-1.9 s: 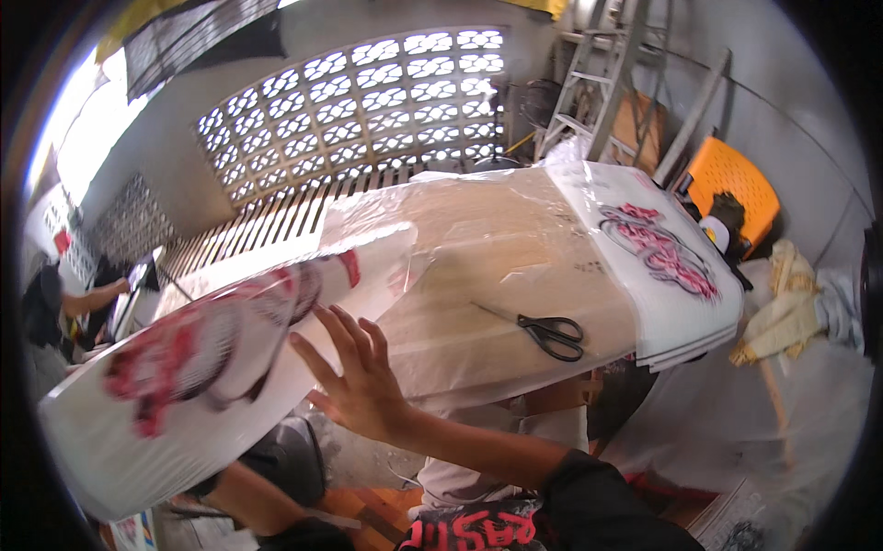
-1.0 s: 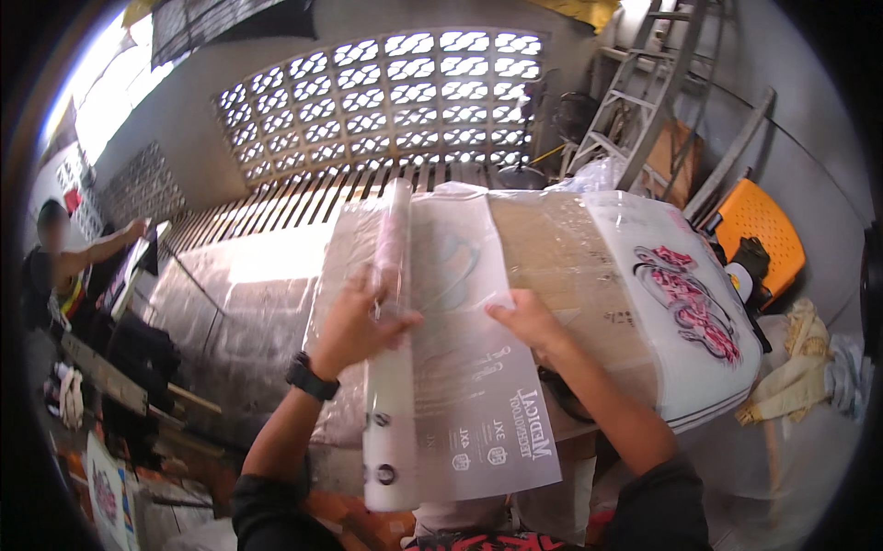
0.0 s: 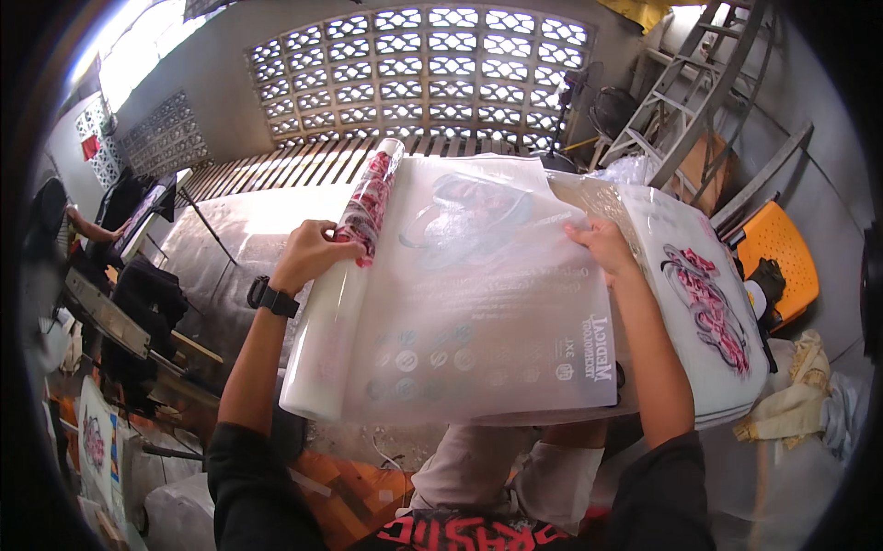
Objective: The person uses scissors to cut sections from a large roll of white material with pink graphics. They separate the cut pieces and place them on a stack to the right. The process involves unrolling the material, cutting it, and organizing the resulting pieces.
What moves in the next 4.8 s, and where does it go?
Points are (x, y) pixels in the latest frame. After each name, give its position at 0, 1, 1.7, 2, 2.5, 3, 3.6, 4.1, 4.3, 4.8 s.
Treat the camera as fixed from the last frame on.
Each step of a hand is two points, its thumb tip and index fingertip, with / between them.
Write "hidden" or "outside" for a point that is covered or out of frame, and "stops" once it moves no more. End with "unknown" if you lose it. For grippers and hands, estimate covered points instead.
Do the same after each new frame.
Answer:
roll of printed white film: (345, 269) (396, 259) (391, 266) stops
black-handled scissors: (597, 375) (597, 375) (603, 399) (603, 422) (579, 449) (540, 486) (505, 489) (479, 465) (477, 454) (476, 456)
left hand: (359, 252)/(343, 238) (390, 274)/(380, 230) (492, 440)/(497, 396) (490, 438)/(491, 404) (460, 421)/(464, 397) (449, 427)/(460, 403) (449, 385)/(454, 357) (451, 392)/(454, 358) stops
right hand: (563, 226)/(561, 227) (642, 366)/(642, 365) (608, 411)/(616, 402) (596, 426)/(613, 420) (582, 459)/(591, 448) (536, 510)/(546, 513) (496, 541)/(490, 506) (467, 502)/(471, 475) (463, 491)/(473, 466) (460, 492)/(475, 468)

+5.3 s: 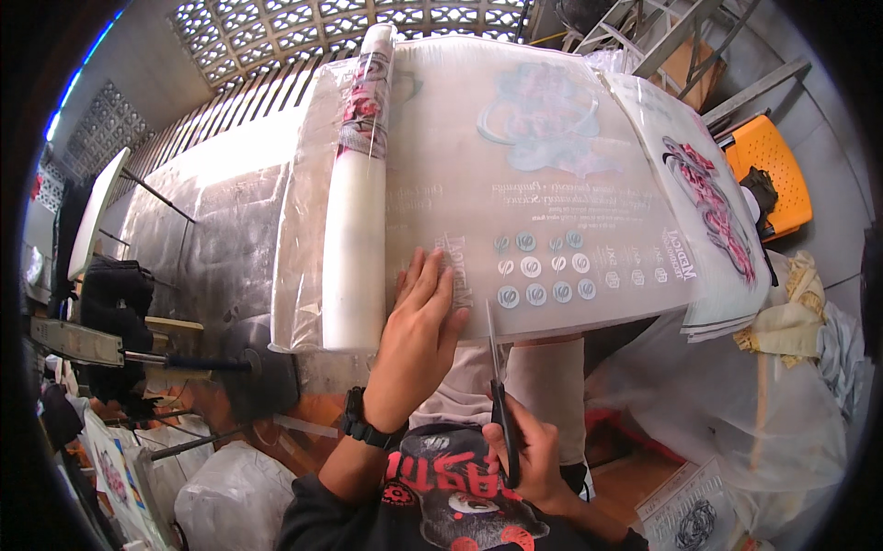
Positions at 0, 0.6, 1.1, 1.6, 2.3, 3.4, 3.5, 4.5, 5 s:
black-handled scissors: (499, 393) (496, 350) (493, 286) (479, 210) (466, 156) (461, 105) (460, 100) (454, 80) (446, 66)
left hand: (465, 314)/(449, 271) (476, 324)/(449, 270) (474, 326)/(451, 269) (480, 326)/(452, 271) (480, 328)/(452, 274) (484, 334)/(454, 280) (484, 335)/(452, 281) (474, 344)/(453, 277) (475, 341)/(452, 275)
right hand: (481, 429)/(493, 389) (478, 388)/(496, 336) (475, 303)/(488, 273) (458, 212)/(469, 228) (446, 148)/(457, 172) (441, 95)/(455, 121) (440, 91)/(454, 117) (435, 66)/(443, 86) (430, 55)/(438, 72)

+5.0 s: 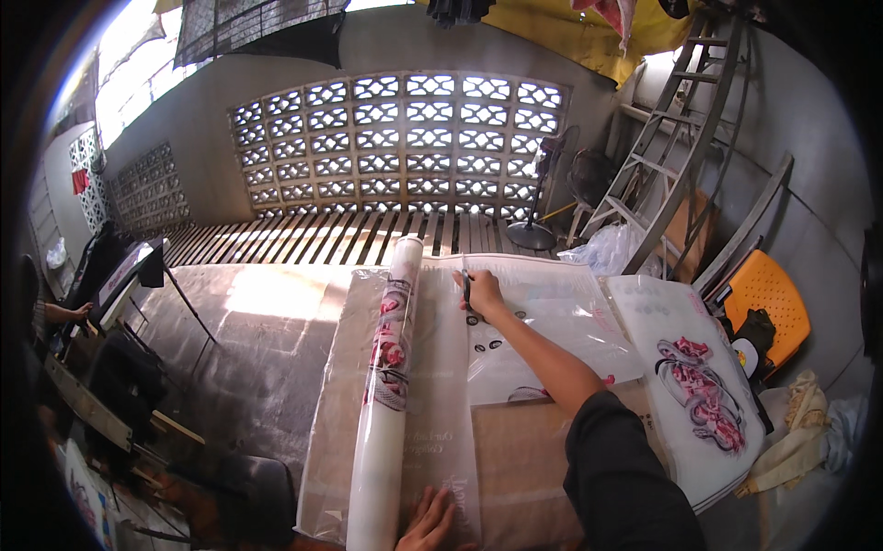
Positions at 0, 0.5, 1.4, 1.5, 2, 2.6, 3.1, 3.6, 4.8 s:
black-handled scissors: (465, 284) (527, 382) (680, 360) (676, 369) (744, 352) (785, 337) (852, 280) (803, 384) (796, 442)
cut film sheet with pink graphic: (549, 331) (546, 346) (583, 405) (588, 404) (675, 385) (714, 406) (723, 283) (691, 378) (699, 417)
left hand: (470, 549)/(455, 503) (476, 548)/(460, 507) (561, 507)/(561, 486) (564, 507)/(564, 487) (656, 477)/(660, 457) (659, 392)/(633, 369) (621, 279)/(607, 264) (637, 374)/(645, 352) (670, 392)/(643, 360)
right hand: (452, 272)/(458, 288) (535, 373)/(545, 373) (651, 359)/(653, 351) (649, 362)/(655, 352) (726, 351)/(733, 344) (732, 298)/(737, 270) (830, 272)/(850, 260) (786, 365)/(791, 362) (771, 439)/(777, 430)

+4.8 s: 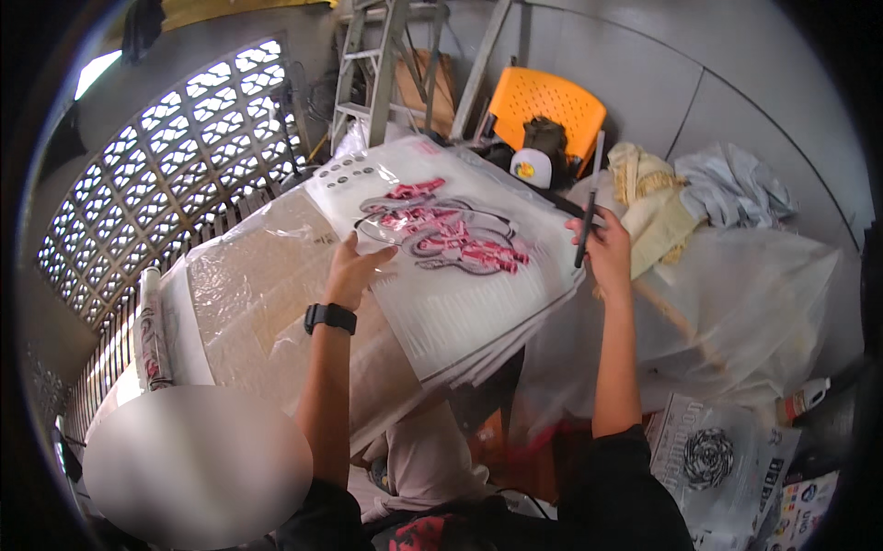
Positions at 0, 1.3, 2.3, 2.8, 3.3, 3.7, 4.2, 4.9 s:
roll of printed white film: (152, 351) (163, 415) (142, 433) (147, 439) (166, 407) (160, 411) (158, 417) (164, 417)
black-handled scissors: (589, 209) (276, 398) (219, 414) (219, 414) (219, 414) (220, 407) (224, 420) (222, 471)
cut film sheet with pink graphic: (448, 248) (422, 236) stops
left hand: (393, 244)/(360, 231) (188, 422)/(155, 403) (170, 464)/(155, 441) (173, 462)/(129, 433) (181, 429)/(152, 407) (183, 466)/(159, 442) (191, 469)/(156, 444) (194, 478)/(158, 451)
right hand: (576, 222)/(584, 211) (377, 320)/(376, 303) (266, 367)/(291, 346) (288, 311)/(305, 315) (366, 262)/(377, 254) (420, 329)/(417, 302) (445, 299)/(431, 274) (356, 473)/(343, 423)

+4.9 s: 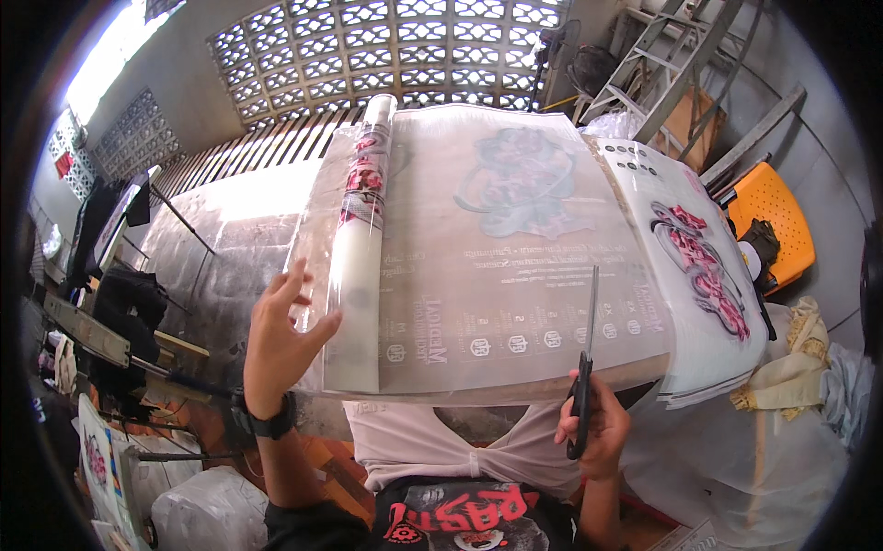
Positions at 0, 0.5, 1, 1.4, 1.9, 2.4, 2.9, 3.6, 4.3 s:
roll of printed white film: (359, 234) (344, 237) (337, 237) (348, 234) stops
black-handled scissors: (585, 369) (467, 456) (452, 486) (430, 449) (432, 441) (430, 440) (415, 401) (401, 326) (404, 239)
left hand: (344, 317)/(313, 262) (346, 325)/(339, 268) (342, 321)/(329, 265) (414, 366)/(414, 338) (410, 361)/(404, 339) (420, 369)/(405, 339) (422, 371)/(405, 338) (425, 371)/(410, 338) (428, 377)/(412, 345)
right hand: (551, 422)/(569, 371) (468, 502)/(466, 452) (452, 500)/(448, 480) (430, 467)/(438, 439) (424, 467)/(443, 435) (429, 468)/(452, 426) (422, 420)/(447, 378) (423, 311)/(430, 322) (426, 241)/(431, 250)

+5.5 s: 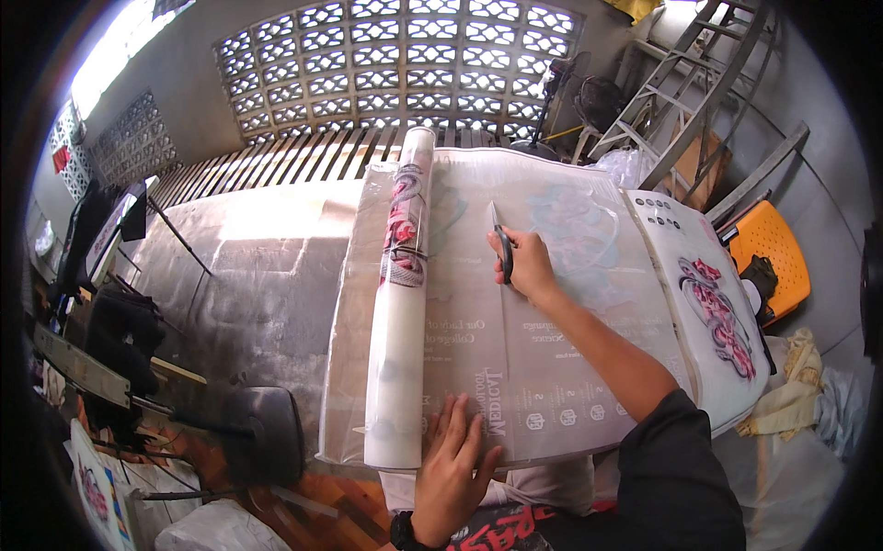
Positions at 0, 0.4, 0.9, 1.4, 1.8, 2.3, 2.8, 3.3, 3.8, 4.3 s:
black-handled scissors: (502, 241) (500, 228) (499, 211) (495, 199) (493, 193) (486, 184) (575, 186) (735, 420) (669, 412) (705, 438)
cut film sheet with pink graphic: (586, 296) (586, 296) (586, 296) (586, 296) (586, 296) (586, 296) (586, 296) (563, 289) (581, 172) (623, 280)
left hand: (497, 452)/(478, 421) (501, 454)/(480, 424) (496, 456)/(480, 418) (498, 457)/(480, 424) (496, 457)/(479, 422) (496, 458)/(477, 422) (526, 475)/(522, 437) (554, 449)/(564, 424) (645, 126)/(630, 121) (709, 411)/(730, 394)
right hand: (487, 234)/(489, 249) (486, 224)/(486, 236) (486, 209)/(485, 223) (484, 196)/(485, 211) (482, 189)/(483, 202) (476, 176)/(479, 191) (572, 202)/(579, 204) (702, 433)/(722, 393) (633, 422)/(634, 403) (733, 363)/(715, 349)

